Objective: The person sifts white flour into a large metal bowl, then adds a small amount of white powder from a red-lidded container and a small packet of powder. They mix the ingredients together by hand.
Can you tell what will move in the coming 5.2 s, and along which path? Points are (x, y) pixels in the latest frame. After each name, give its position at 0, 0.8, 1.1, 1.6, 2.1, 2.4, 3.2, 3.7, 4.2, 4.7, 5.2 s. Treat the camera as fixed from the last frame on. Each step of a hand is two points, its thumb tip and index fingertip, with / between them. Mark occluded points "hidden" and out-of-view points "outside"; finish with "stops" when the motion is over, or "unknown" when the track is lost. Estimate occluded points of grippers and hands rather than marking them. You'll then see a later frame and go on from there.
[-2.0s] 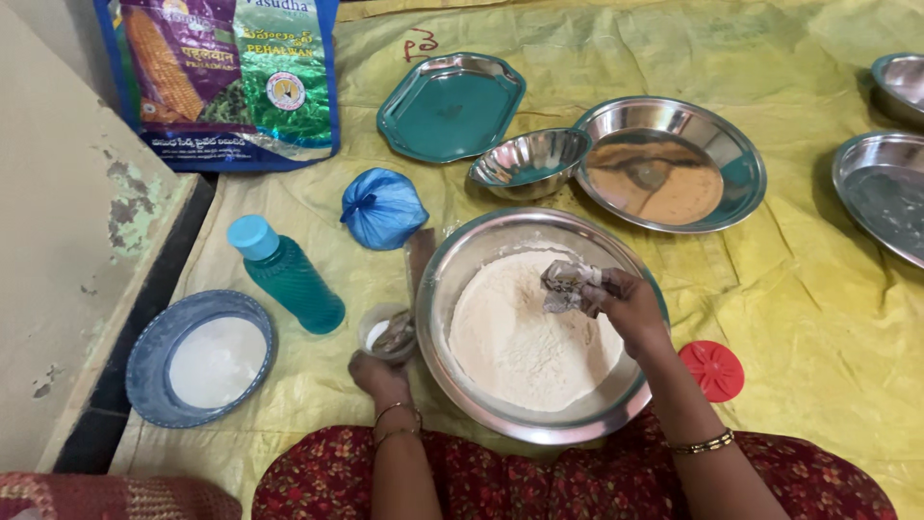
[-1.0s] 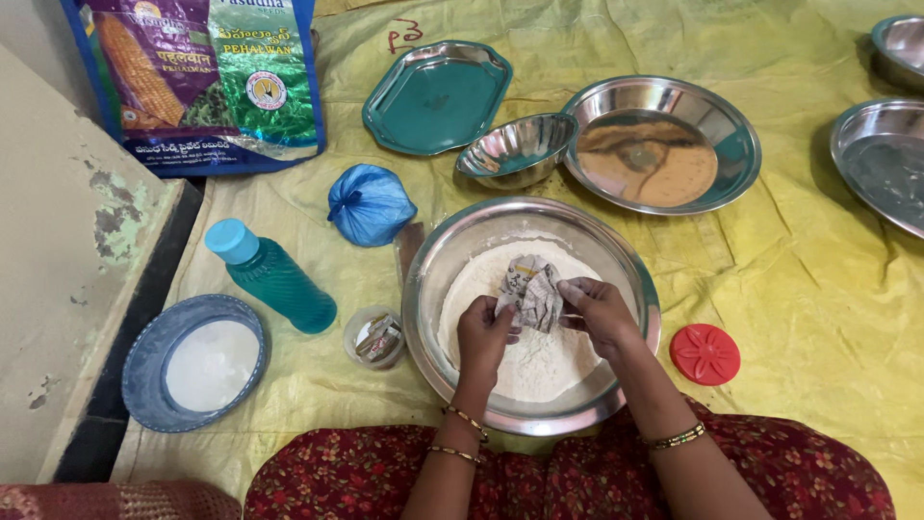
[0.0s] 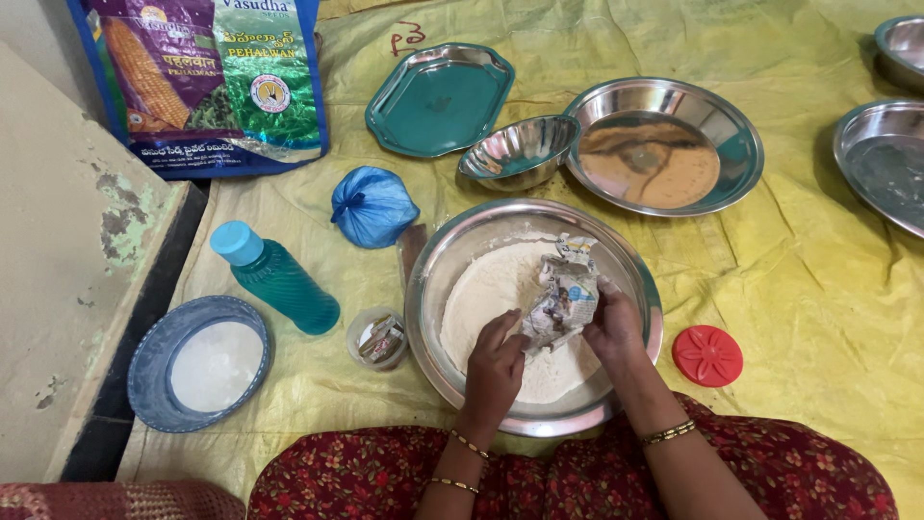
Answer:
crumpled newspaper wrapper: (560, 296) (536, 292) (532, 295) (514, 310) (514, 323) (522, 339) (540, 334) (522, 325) (502, 316) (512, 317) (502, 329)
left hand: (517, 348)/(524, 342) (533, 323)/(516, 326) (522, 334)/(507, 332) (482, 325)/(475, 331) (485, 335)/(481, 335) (498, 347)/(493, 345) (497, 359)/(492, 337) (466, 345)/(452, 320) (433, 319)/(426, 316) (440, 318)/(431, 314) (454, 333)/(448, 324)
right hand: (602, 278)/(584, 272) (567, 290)/(559, 292) (563, 292)/(556, 296) (554, 299)/(550, 304) (542, 305)/(551, 273) (541, 321)/(541, 291) (575, 271)/(579, 267) (583, 292)/(579, 280) (566, 287)/(564, 278) (575, 282)/(576, 276) (553, 286)/(552, 274)

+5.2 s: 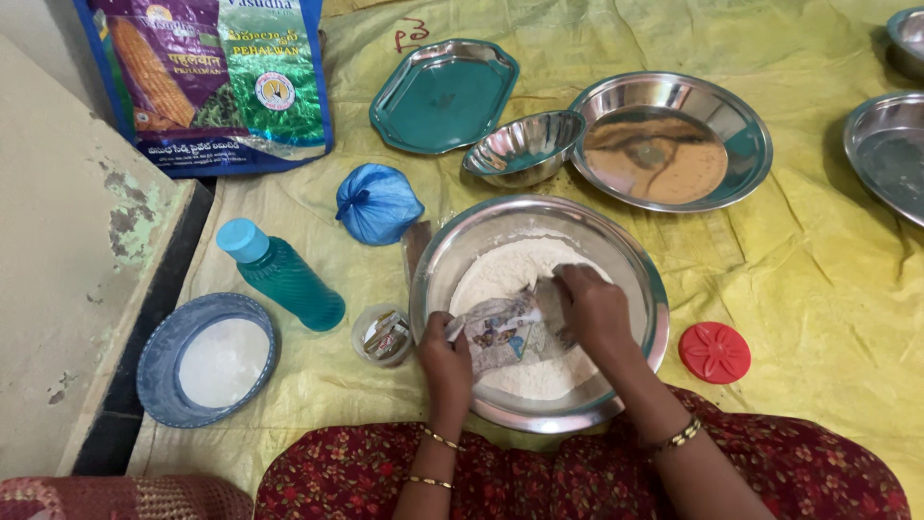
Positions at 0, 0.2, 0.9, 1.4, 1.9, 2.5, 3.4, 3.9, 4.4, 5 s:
crumpled newspaper wrapper: (510, 328) (522, 317) (514, 317) (505, 318) (476, 340) (491, 345) (433, 326) (404, 320) (426, 323) (450, 326)
left hand: (462, 332)/(455, 323) (448, 324)/(441, 321) (431, 317)/(426, 315) (394, 338)/(448, 300) (416, 336)/(463, 298) (439, 337)/(476, 306) (368, 336)/(410, 290) (342, 335)/(380, 289) (368, 331)/(407, 288) (394, 329)/(427, 289)
right hand: (561, 284)/(561, 273) (585, 270)/(592, 260) (587, 273)/(590, 270) (588, 275)/(591, 265) (546, 296)/(568, 264) (524, 339)/(522, 330) (592, 291)/(594, 283) (525, 268)/(530, 265) (616, 250)/(624, 255) (576, 285)/(598, 287)

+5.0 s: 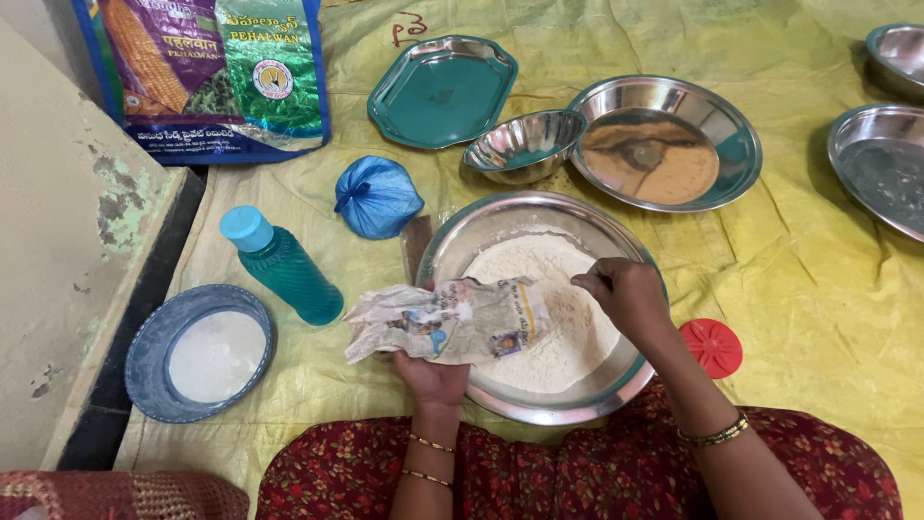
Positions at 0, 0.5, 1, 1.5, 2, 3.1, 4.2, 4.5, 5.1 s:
crumpled newspaper wrapper: (448, 321) (494, 338) (501, 340) (498, 341) (490, 332) (495, 340) (421, 310) (454, 317) (479, 326)
left hand: (391, 323)/(424, 283) (446, 328)/(484, 295) (463, 332)/(498, 314) (472, 331)/(507, 318) (430, 326)/(472, 293) (467, 333)/(495, 319) (380, 317)/(395, 283) (405, 316)/(425, 285) (422, 318)/(448, 282)
right hand: (573, 282)/(594, 284) (541, 317)/(547, 308) (510, 338)/(508, 330) (519, 345)/(511, 340) (561, 282)/(565, 275) (519, 347)/(512, 340) (570, 282)/(581, 284) (541, 346)/(538, 273) (546, 321)/(539, 295)

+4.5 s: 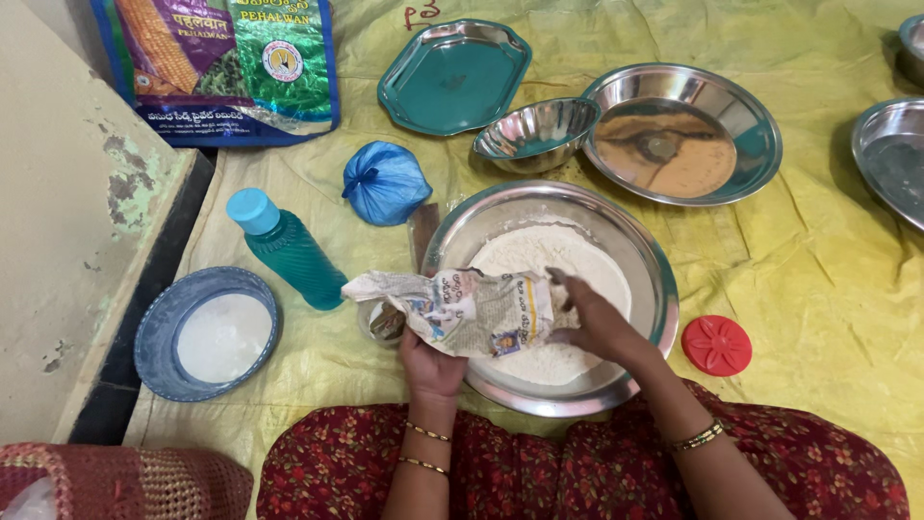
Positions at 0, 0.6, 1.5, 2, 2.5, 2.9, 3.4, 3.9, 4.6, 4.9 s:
crumpled newspaper wrapper: (462, 311) (487, 320) (530, 318) (523, 322) (478, 330) (448, 315) (443, 316) hidden hidden hidden
small clear plastic container of white powder: (383, 319) (383, 319) (383, 319) (383, 319) (383, 319) (383, 319) (383, 319) (411, 313) (406, 347) (494, 335)
bunch of small spice packets: (387, 321) (387, 321) (387, 321) (387, 321) (387, 321) (387, 321) (395, 294) (387, 290) (384, 280) (507, 270)
left hand: (413, 308)/(433, 278) (429, 311)/(456, 275) (517, 325)/(525, 295) (519, 327)/(520, 299) (462, 307)/(469, 302) (384, 292)/(384, 292) (399, 303)/(386, 301) (387, 300)/(376, 289) (382, 297)/(370, 278) (500, 270)/(502, 250)
right hand: (548, 342)/(548, 268) (554, 317)/(548, 290) (542, 329)/(533, 305) (541, 337)/(528, 289) (489, 365)/(477, 351) (441, 331)/(432, 318) (440, 324)/(431, 320) (427, 349)/(421, 332) (425, 380)/(427, 365) (530, 372)/(531, 356)

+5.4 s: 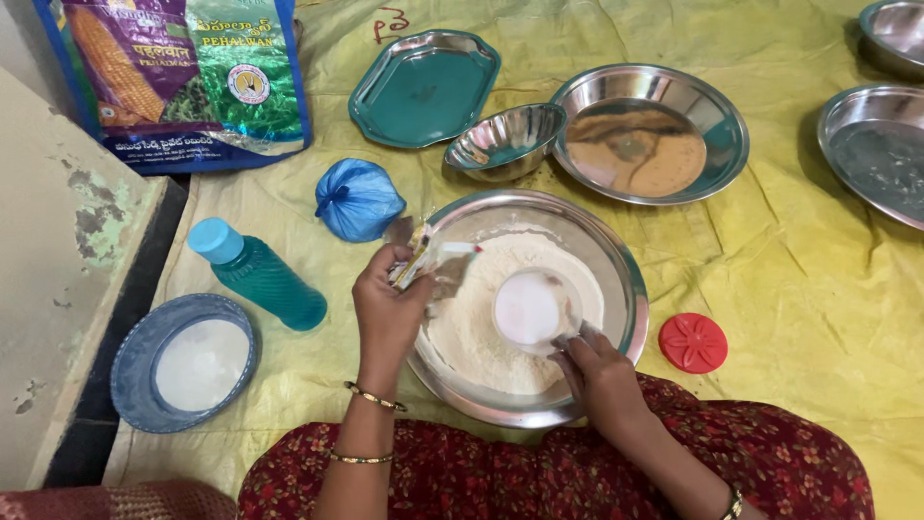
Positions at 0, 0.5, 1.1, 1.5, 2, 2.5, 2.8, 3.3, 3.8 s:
small clear plastic container of white powder: (537, 311) (559, 293) (594, 271) (595, 272) (581, 278) (520, 307) (501, 316) (500, 315) (446, 286)
bunch of small spice packets: (436, 261) (492, 299) (458, 276) (460, 273) (458, 275) (471, 364) (465, 379) (476, 377) (423, 346)
left hand: (431, 271)/(422, 259) (479, 313)/(500, 258) (453, 282)/(441, 248) (446, 284)/(442, 249) (436, 288)/(441, 253) (464, 369)/(492, 317) (448, 361)/(467, 343) (464, 356)/(476, 345) (406, 336)/(420, 319)
right hand: (561, 357)/(565, 343) (578, 340)/(583, 324) (606, 318)/(617, 311) (607, 320)/(618, 311) (595, 324)/(603, 314) (547, 355)/(550, 336) (559, 342)/(555, 320) (517, 316)/(517, 315) (551, 258)/(555, 243)

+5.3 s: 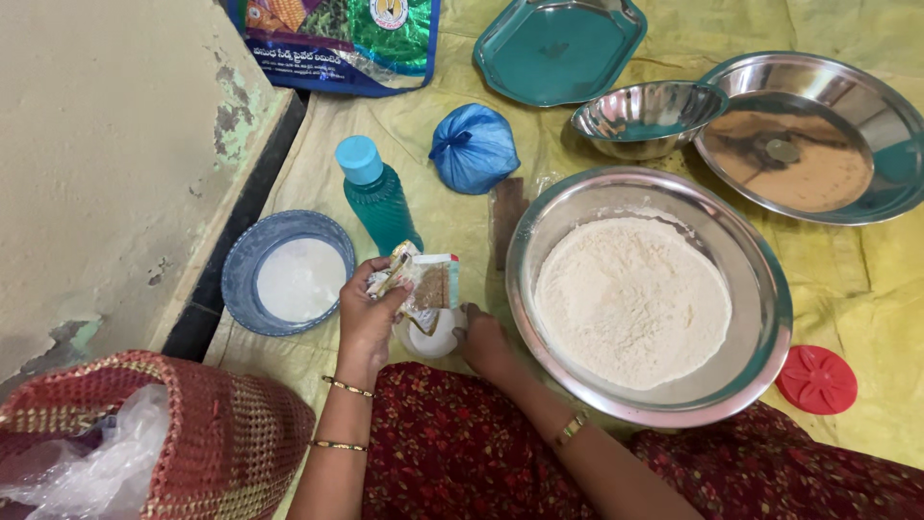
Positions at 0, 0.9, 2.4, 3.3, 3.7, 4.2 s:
bunch of small spice packets: (419, 279) (677, 258) (417, 267) (407, 280) (401, 278) (394, 271)
left hand: (409, 285)/(395, 262) (680, 253)/(671, 226) (416, 275)/(396, 256) (404, 286)/(387, 270) (395, 286)/(377, 272) (392, 279)/(372, 266)
right hand: (456, 331)/(465, 309) (672, 302)/(662, 282) (616, 296)/(617, 292) (446, 339)/(443, 335) (421, 331)/(431, 322) (442, 330)/(444, 327)

